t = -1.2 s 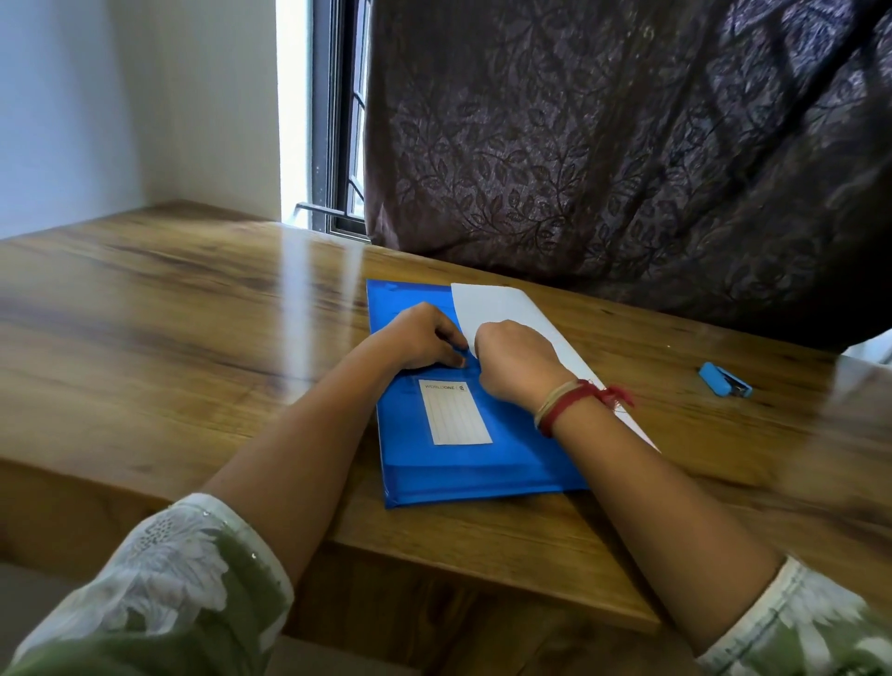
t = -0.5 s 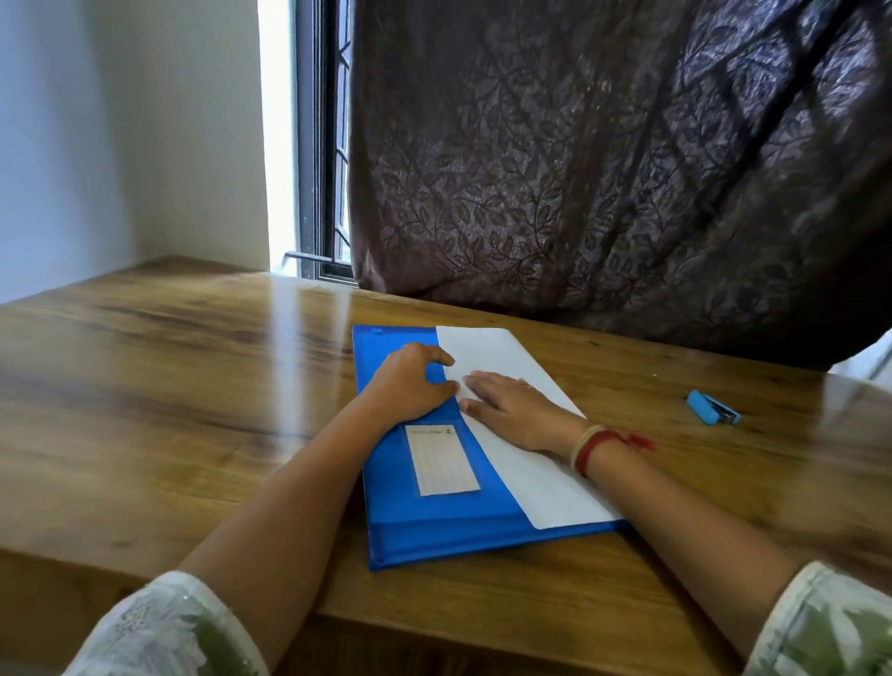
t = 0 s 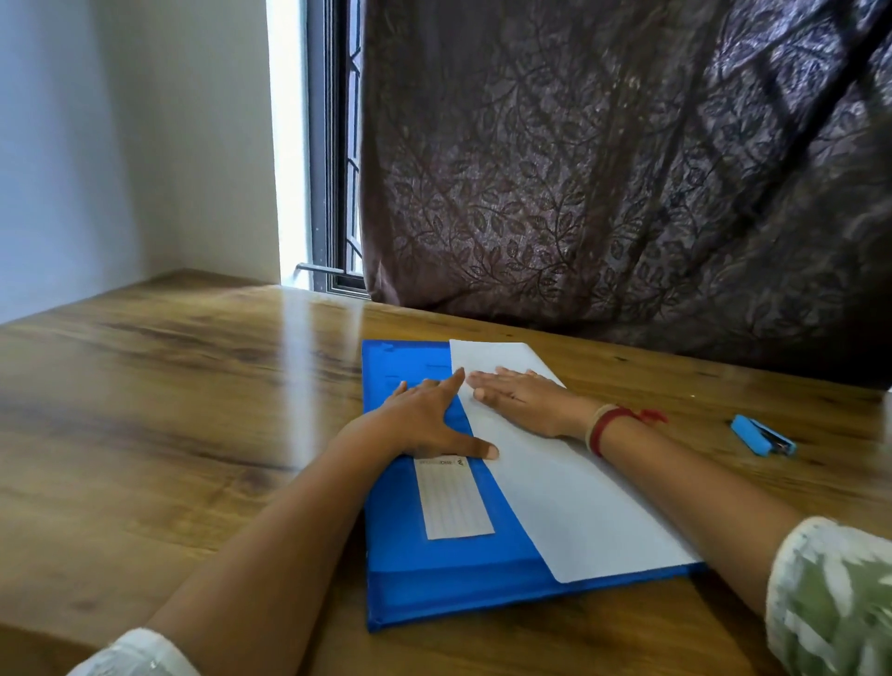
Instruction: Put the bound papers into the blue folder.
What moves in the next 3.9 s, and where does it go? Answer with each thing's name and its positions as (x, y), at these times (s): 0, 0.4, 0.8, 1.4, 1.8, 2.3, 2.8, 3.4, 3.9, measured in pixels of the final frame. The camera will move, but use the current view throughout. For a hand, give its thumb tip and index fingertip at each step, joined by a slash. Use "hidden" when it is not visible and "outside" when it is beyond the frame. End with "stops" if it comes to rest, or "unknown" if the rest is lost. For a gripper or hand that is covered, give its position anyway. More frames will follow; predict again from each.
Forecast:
blue folder with white flap: (485, 443) (482, 446) (480, 446) (482, 453) (478, 449) (470, 452) (333, 408) (233, 385) (238, 382)
left hand: (494, 445)/(461, 364) (491, 453)/(477, 387) (466, 396)/(470, 391) (484, 435)/(477, 396) (487, 449)/(475, 396) (542, 487)/(482, 462) (371, 452)/(352, 394) (264, 424)/(258, 376) (302, 410)/(282, 367)
right hand: (475, 389)/(465, 374) (460, 360)/(470, 347) (481, 419)/(495, 387) (509, 561)/(476, 508) (548, 439)/(552, 436) (551, 444)/(557, 439) (548, 430)/(551, 414) (420, 429)/(436, 392) (442, 420)/(460, 387)

